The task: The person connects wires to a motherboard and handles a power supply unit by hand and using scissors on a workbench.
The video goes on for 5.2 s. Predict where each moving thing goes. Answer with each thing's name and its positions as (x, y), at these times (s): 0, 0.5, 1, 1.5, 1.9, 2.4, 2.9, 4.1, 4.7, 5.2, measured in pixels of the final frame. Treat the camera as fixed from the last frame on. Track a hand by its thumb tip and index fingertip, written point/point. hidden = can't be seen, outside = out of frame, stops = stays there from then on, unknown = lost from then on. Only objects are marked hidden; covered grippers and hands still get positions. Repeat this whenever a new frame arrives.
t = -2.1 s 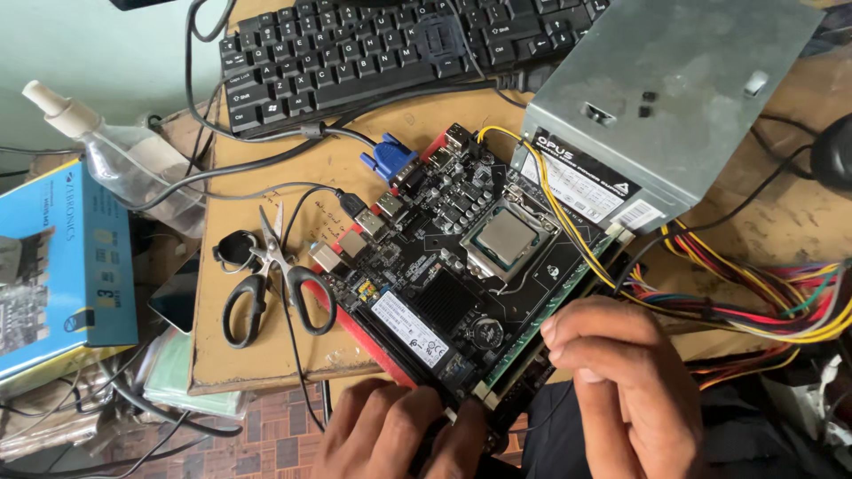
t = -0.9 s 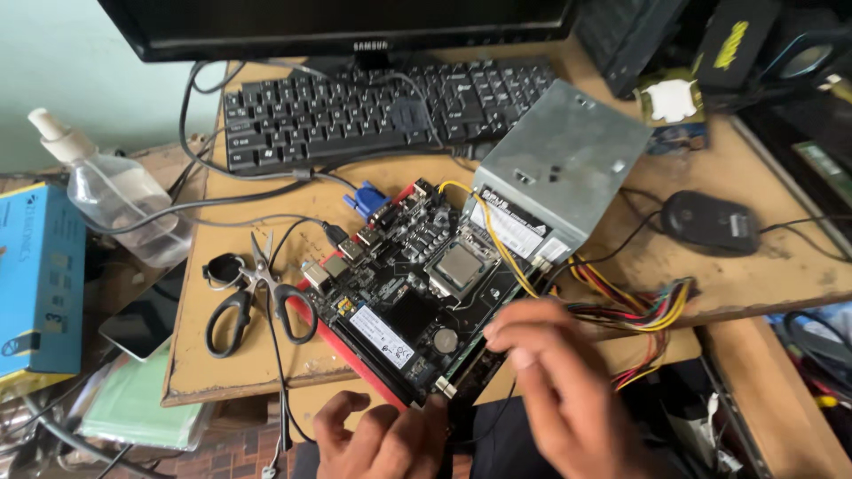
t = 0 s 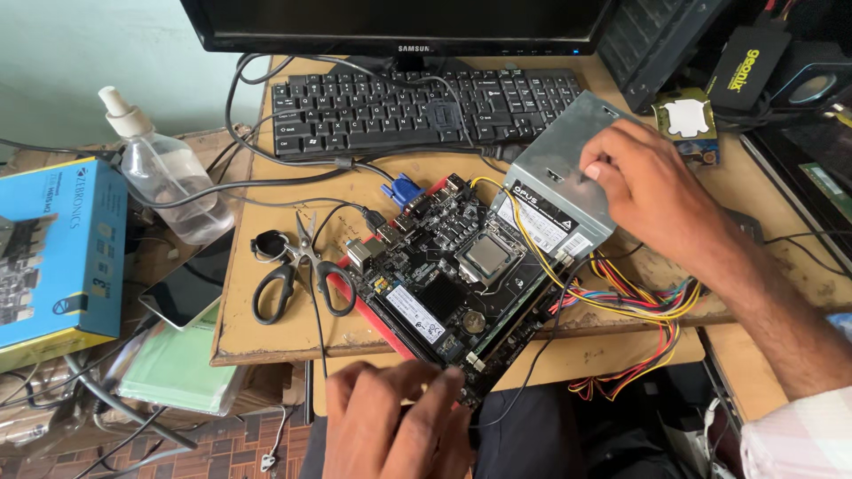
small black connector: (583, 178) (583, 178) hidden hidden hidden hidden hidden hidden hidden (497, 478)
left hand: (459, 403)/(454, 364) (548, 183)/(554, 177) (592, 165)/(584, 135) (476, 369)/(486, 356) (462, 398)/(484, 378) (469, 391)/(478, 379) (463, 392)/(478, 376) (452, 434)/(482, 387) (499, 477)/(490, 460) outside/(490, 475)
right hand: (594, 168)/(590, 163) (606, 159)/(603, 147) (604, 173)/(601, 158) (605, 168)/(606, 160) (607, 164)/(607, 157) (612, 167)/(611, 160) (612, 165)/(613, 161) (619, 169)/(613, 162) (542, 439)/(531, 426) (504, 475)/(500, 469)

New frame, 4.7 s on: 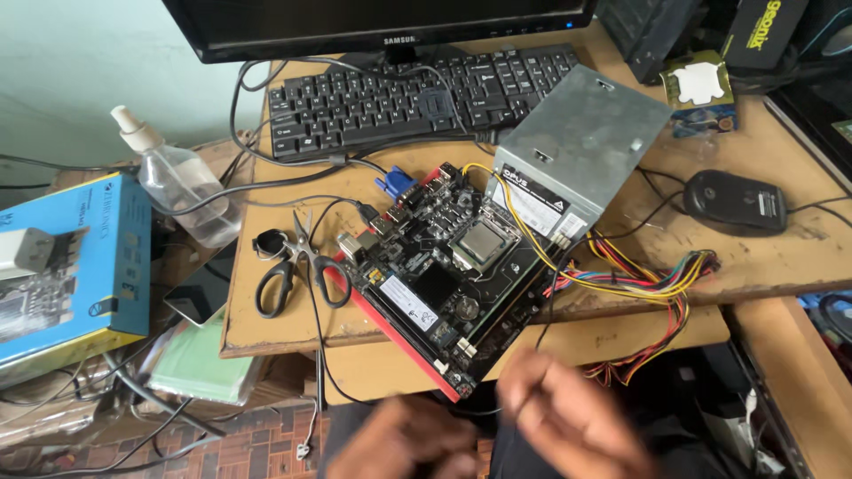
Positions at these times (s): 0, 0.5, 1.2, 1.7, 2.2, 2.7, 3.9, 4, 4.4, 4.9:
small black connector: hidden (483, 452) (479, 453) (478, 446) (452, 393) hidden (444, 357) (444, 356) hidden hidden
left hand: (479, 448)/(467, 431) (492, 459)/(470, 446) (473, 451)/(459, 455) (458, 458)/(462, 442) (436, 404)/(441, 390) (450, 383)/(447, 369) (433, 378)/(439, 353) (432, 392)/(443, 363) (439, 403)/(448, 361) (444, 407)/(452, 367)
right hand: (523, 411)/(513, 400) (494, 449)/(491, 444) (483, 455)/(477, 453) (491, 452)/(490, 445) (496, 421)/(495, 424) (494, 401)/(487, 416) (482, 384)/(466, 409) stops

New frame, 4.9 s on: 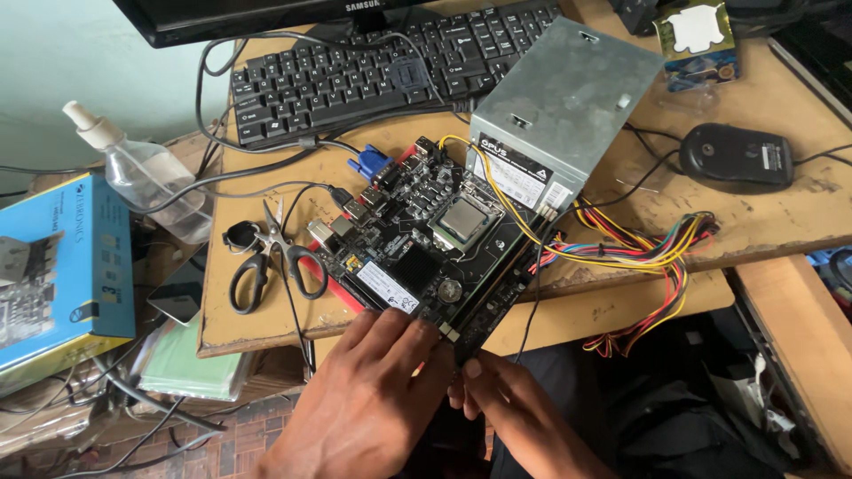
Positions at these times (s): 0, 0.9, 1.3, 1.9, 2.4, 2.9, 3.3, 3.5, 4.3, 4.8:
left hand: (429, 397)/(437, 355) (412, 384)/(423, 357) (441, 377)/(440, 350) (425, 376)/(444, 336) (431, 382)/(447, 334) (438, 379)/(447, 338) (435, 368)/(447, 335) (437, 367)/(448, 336) (419, 381)/(434, 340) (423, 409)/(439, 358)

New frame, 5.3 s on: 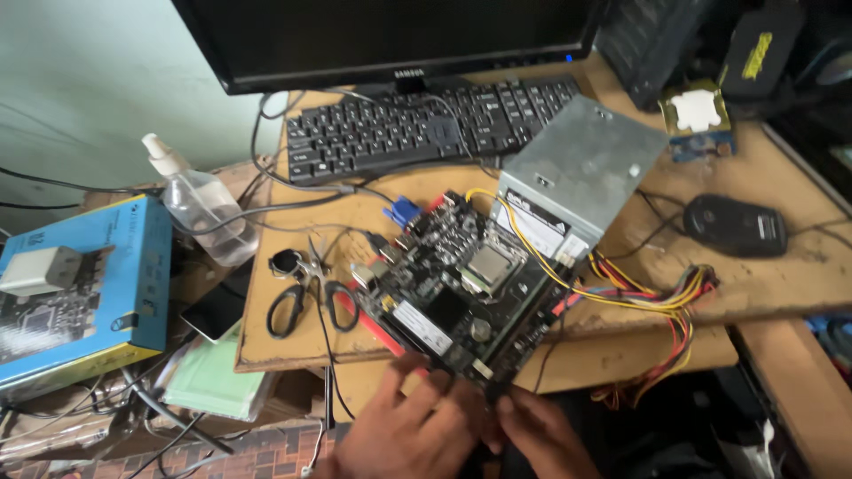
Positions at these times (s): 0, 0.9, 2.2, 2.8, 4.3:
grey metal power supply unit: (580, 176) (597, 170) (674, 209) (651, 213) (615, 192)
black power cord with plug: (493, 162) (493, 162) (550, 127) (558, 137) (539, 151)
left hand: (459, 435)/(468, 403) (442, 350)/(453, 340) (525, 123)/(536, 115) (528, 135)/(532, 134) (296, 262)/(310, 242)
right hand: (504, 406)/(480, 408) (502, 192)/(510, 170) (676, 109)/(658, 125) (665, 108)/(649, 134) (644, 110)/(641, 140)

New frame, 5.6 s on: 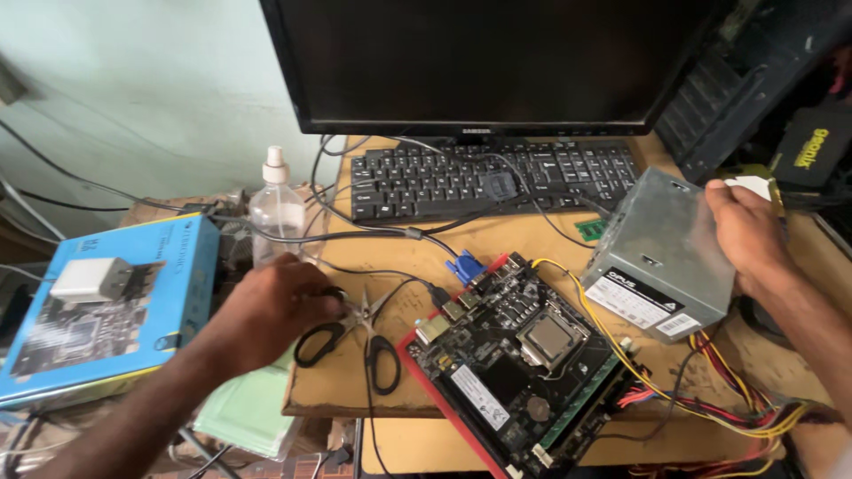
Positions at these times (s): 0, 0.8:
left hand: (335, 304)/(327, 291) (313, 305)/(310, 277)
right hand: (717, 184)/(706, 210) (704, 168)/(717, 178)

